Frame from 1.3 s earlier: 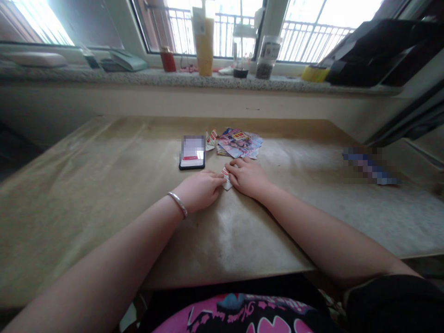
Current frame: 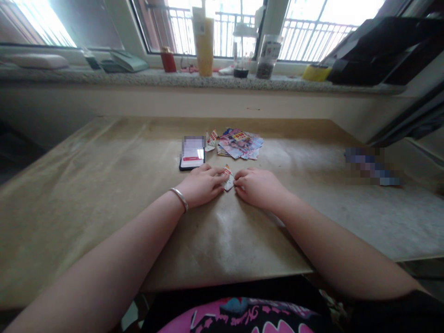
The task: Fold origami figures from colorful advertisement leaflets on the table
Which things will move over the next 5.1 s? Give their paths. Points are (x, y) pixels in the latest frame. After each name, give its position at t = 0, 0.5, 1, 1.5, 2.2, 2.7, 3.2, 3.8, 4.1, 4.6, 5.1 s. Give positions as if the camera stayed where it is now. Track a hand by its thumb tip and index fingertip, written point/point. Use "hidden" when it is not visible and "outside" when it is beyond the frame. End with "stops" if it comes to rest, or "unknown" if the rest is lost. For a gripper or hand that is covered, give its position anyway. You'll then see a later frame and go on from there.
left hand: (226, 188)/(231, 178) (217, 193)/(220, 193) (223, 192)/(223, 189) (221, 187)/(223, 186) (221, 181)/(222, 183) (216, 179)/(216, 181) (215, 185)/(214, 187) (215, 182)/(218, 174) (216, 183)/(219, 183) (221, 183)/(220, 186) (212, 184)/(213, 185)
right hand: (236, 188)/(236, 189) (227, 194)/(236, 187) (235, 189)/(230, 184) (237, 186)/(232, 187) (236, 183)/(233, 185) (239, 184)/(238, 185) (241, 180)/(243, 182) (235, 184)/(232, 176) (236, 184)/(231, 176) (230, 184)/(230, 185) (240, 183)/(239, 184)

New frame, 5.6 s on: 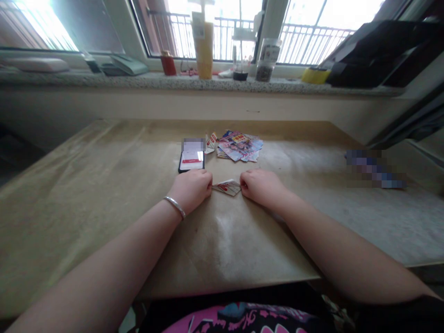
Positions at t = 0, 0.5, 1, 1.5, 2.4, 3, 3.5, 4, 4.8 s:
left hand: (208, 185)/(206, 188) (207, 185)/(207, 188) (211, 184)/(218, 181) (215, 185)/(217, 187) (223, 185)/(223, 182) (215, 187)/(221, 188) (210, 189)/(215, 193) (208, 189)/(208, 194) (212, 181)/(213, 182)
right hand: (245, 185)/(245, 188) (245, 187)/(244, 188) (244, 187)/(244, 188) (240, 182)/(237, 180) (233, 183)/(232, 182) (236, 186)/(232, 188) (240, 187)/(234, 192) (246, 187)/(239, 191) (232, 189)/(228, 181)

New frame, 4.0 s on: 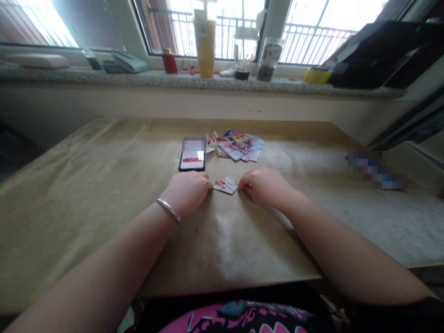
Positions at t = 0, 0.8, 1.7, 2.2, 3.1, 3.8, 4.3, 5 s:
red and white folded leaflet: (225, 186) (225, 185) (228, 189) (229, 188) (229, 187) (231, 185) (231, 181) (231, 177)
left hand: (208, 188)/(208, 193) (213, 180)/(213, 181) (223, 190)/(224, 189) (226, 189)/(222, 188) (226, 191)/(224, 180) (225, 190)/(229, 175) (226, 184)/(226, 181) (223, 181)/(227, 181)
right hand: (247, 186)/(240, 190) (232, 188)/(229, 180) (230, 185)/(225, 177) (231, 184)/(228, 176) (234, 192)/(228, 176) (234, 185)/(236, 185) (233, 184)/(234, 183) (237, 181)/(231, 182)

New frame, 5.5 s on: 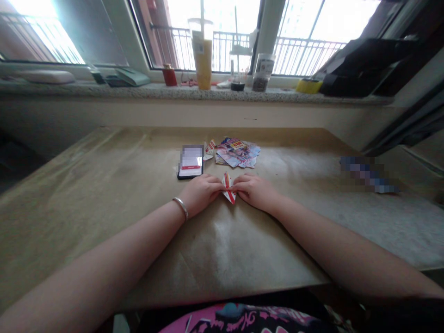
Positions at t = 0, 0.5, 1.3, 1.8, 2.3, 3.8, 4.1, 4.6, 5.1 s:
left hand: (221, 190)/(228, 191) (219, 189)/(223, 189) (219, 193)/(227, 195) (217, 196)/(228, 195) (217, 198)/(226, 194) (215, 197)/(226, 193) (213, 197)/(224, 193) (218, 197)/(223, 196) (221, 200)/(228, 201)
right hand: (236, 191)/(228, 192) (235, 190)/(232, 191) (238, 192)/(230, 194) (239, 193)/(230, 195) (240, 194)/(232, 195) (243, 191)/(236, 194) (244, 191)/(237, 194) (241, 191)/(236, 192) (235, 195)/(230, 191)

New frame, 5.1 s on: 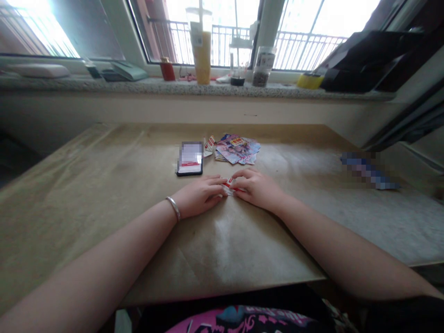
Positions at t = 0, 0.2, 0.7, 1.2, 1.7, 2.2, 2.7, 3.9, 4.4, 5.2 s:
left hand: (221, 197)/(228, 198) (219, 198)/(228, 195) (222, 191)/(220, 193) (221, 190)/(220, 188) (223, 192)/(226, 189) (223, 196)/(230, 191) (224, 186)/(222, 184) (220, 188)/(223, 190) (223, 190)/(226, 191) (224, 190)/(227, 191)
right hand: (235, 192)/(230, 188) (235, 192)/(231, 190) (237, 188)/(234, 188) (234, 190)/(238, 188) (237, 198)/(231, 190) (234, 189)/(233, 188) (229, 185)/(231, 186) (234, 186)/(231, 188) (234, 187)/(231, 188) (234, 191)/(227, 190)

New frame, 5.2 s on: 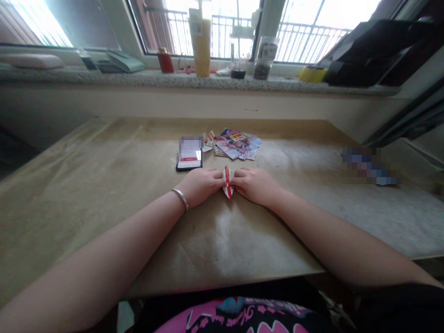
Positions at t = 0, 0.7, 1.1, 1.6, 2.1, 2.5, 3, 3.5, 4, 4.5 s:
left hand: (223, 185)/(227, 186) (218, 186)/(222, 188) (214, 186)/(219, 189) (210, 186)/(219, 189) (218, 190)/(225, 194) (220, 183)/(220, 183) (218, 186)/(221, 178) (221, 186)/(224, 182) (219, 183)/(224, 183) (224, 198)/(226, 195)
right hand: (234, 186)/(226, 185) (237, 187)/(234, 188) (239, 186)/(238, 188) (241, 186)/(237, 187) (236, 186)/(231, 179) (237, 188)/(228, 179) (236, 190)/(229, 177) (236, 187)/(234, 183) (240, 183)/(238, 183) (238, 195)/(235, 192)

